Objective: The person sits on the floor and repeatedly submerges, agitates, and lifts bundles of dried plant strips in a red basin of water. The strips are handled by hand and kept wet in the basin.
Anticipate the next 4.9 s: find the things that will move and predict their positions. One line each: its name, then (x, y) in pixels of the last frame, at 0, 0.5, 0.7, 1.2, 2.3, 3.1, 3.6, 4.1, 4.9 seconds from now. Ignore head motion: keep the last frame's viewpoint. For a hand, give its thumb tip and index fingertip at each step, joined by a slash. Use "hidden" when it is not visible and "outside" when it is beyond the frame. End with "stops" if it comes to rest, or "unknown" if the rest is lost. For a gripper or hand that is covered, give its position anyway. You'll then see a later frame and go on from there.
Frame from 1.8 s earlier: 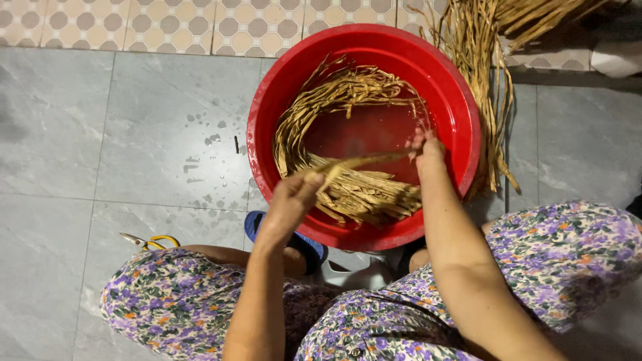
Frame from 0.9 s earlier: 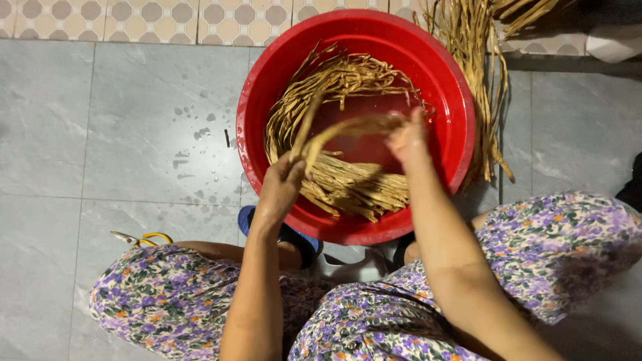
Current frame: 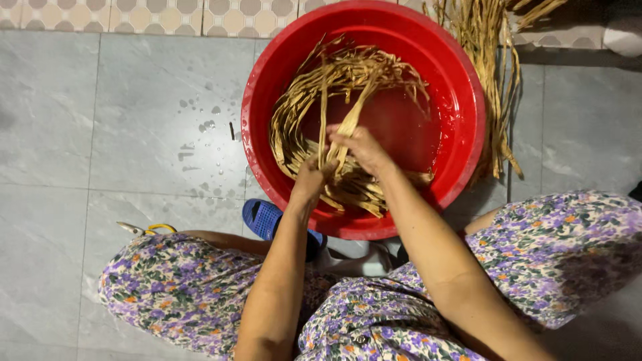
small bunch of dried plant strips: (348, 122) (343, 121) (338, 120) (368, 120) (322, 123) (329, 128) (382, 114) (641, 43) hidden
left hand: (335, 158)/(333, 146) (323, 146)/(335, 147) (324, 154)/(331, 147) (356, 177)/(362, 190) (330, 153)/(329, 144) (324, 150)/(329, 154) (301, 118)/(307, 113) (292, 115)/(297, 100) (282, 140)/(276, 132)
right hand: (333, 134)/(326, 131) (335, 139)/(326, 136) (334, 140)/(325, 147) (356, 125)/(348, 128) (325, 141)/(320, 134) (347, 152)/(344, 151) (446, 123)/(433, 121) outside/(636, 16) (377, 124)/(380, 123)

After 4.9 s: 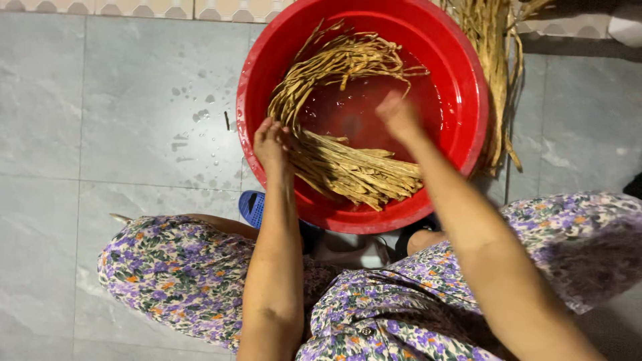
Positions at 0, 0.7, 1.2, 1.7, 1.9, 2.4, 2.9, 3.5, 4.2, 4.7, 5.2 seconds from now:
small bunch of dried plant strips: hidden (350, 119) (413, 107) (372, 101) (386, 89) (364, 88) (367, 77) (394, 81) (405, 55) (326, 66) (310, 53)
left hand: (279, 123)/(273, 115) (357, 172)/(352, 157) (353, 172)/(351, 157) (348, 157)/(346, 147) (346, 138)/(346, 126) (352, 124)/(357, 119) (363, 128)/(368, 131) (356, 106)/(366, 113) (402, 122)/(404, 139) (341, 88)/(343, 81) (327, 81)/(324, 69)
right hand: (375, 107)/(378, 106) (355, 117)/(359, 115) (423, 92)/(417, 90) (373, 132)/(372, 135) (381, 86)/(372, 92) (360, 79)/(349, 82) (361, 81)/(351, 81) (464, 36)/(445, 54) (403, 60)/(394, 59) (381, 56)/(355, 71) (349, 100)/(342, 107)

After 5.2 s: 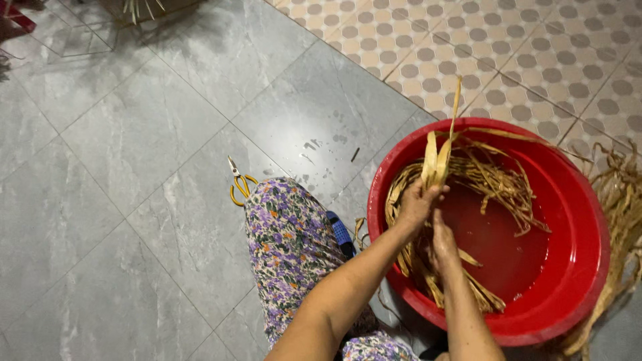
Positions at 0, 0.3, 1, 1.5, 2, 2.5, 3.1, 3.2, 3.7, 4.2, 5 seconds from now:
small bunch of dried plant strips: (438, 160) (423, 166) (445, 195) (443, 195) (468, 217) (440, 195) (458, 249) (455, 234) (434, 225) (418, 217) (452, 229)
left hand: (437, 187)/(441, 178) (426, 188)/(427, 184) (444, 236)/(447, 233) (435, 243)/(438, 247) (434, 272)/(428, 281) (402, 224)/(407, 229) (426, 252)/(422, 270) (410, 229)/(414, 242) (418, 254)/(415, 262) (411, 234)/(415, 237) (433, 280)/(424, 284)
right hand: (442, 212)/(430, 212) (432, 233)/(431, 214) (450, 213)/(449, 203) (444, 209)/(432, 211) (455, 221)/(448, 213) (528, 237)/(484, 224) (506, 230)/(486, 222) (527, 237)/(500, 224) (441, 222)/(433, 224) (453, 226)/(433, 224) (436, 235)/(432, 233)

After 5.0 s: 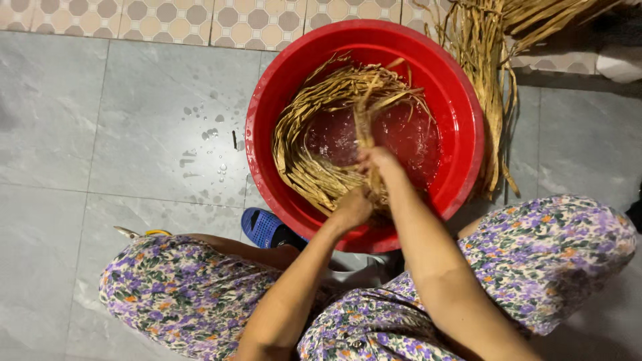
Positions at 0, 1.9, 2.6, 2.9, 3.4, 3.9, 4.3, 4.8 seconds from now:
small bunch of dried plant strips: hidden hidden hidden hidden hidden (338, 165) (356, 123) (356, 137)
left hand: (375, 189)/(371, 197) (326, 148)/(327, 140) (285, 142)/(285, 135) (330, 173)/(330, 161) (341, 194)/(343, 180) stops

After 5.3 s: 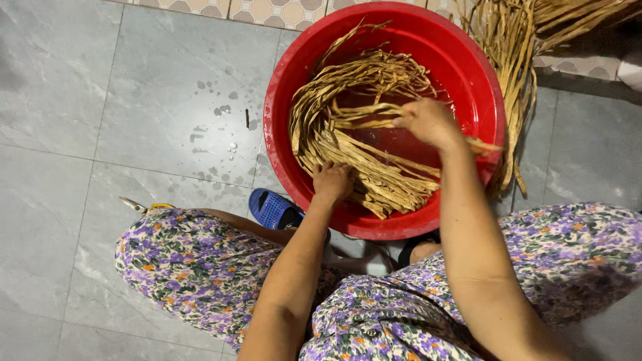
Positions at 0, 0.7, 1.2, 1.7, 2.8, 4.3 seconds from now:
small bunch of dried plant strips: (386, 113) (463, 77) (623, 132) (407, 92) (378, 99) (369, 133)
left hand: (354, 176)/(350, 166) (352, 173)/(347, 165) (352, 173)/(347, 164) (350, 170)/(348, 157) (353, 143)/(358, 145) (312, 141)/(324, 148)
right hand: (395, 124)/(406, 129) (481, 94)/(483, 81) outside (393, 140)/(399, 138) (364, 117)/(347, 119) (458, 109)/(445, 112)

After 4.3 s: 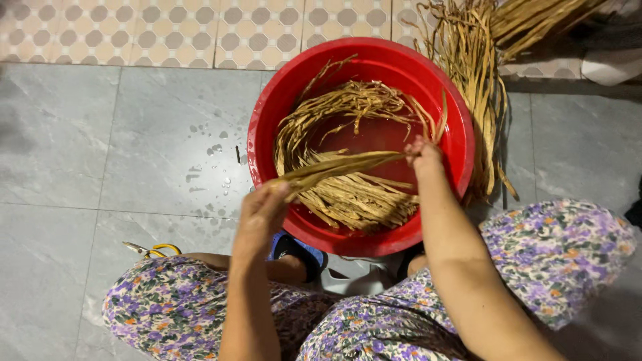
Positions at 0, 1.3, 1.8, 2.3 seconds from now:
small bunch of dried plant strips: (346, 164) (349, 135) (333, 135) (357, 134)
left hand: (286, 182)/(299, 186) (350, 171)/(356, 182) (338, 164)/(344, 171) (356, 174)/(361, 181)
right hand: (430, 131)/(418, 134) (345, 142)/(342, 151) (336, 142)/(326, 145) (362, 130)/(351, 138)

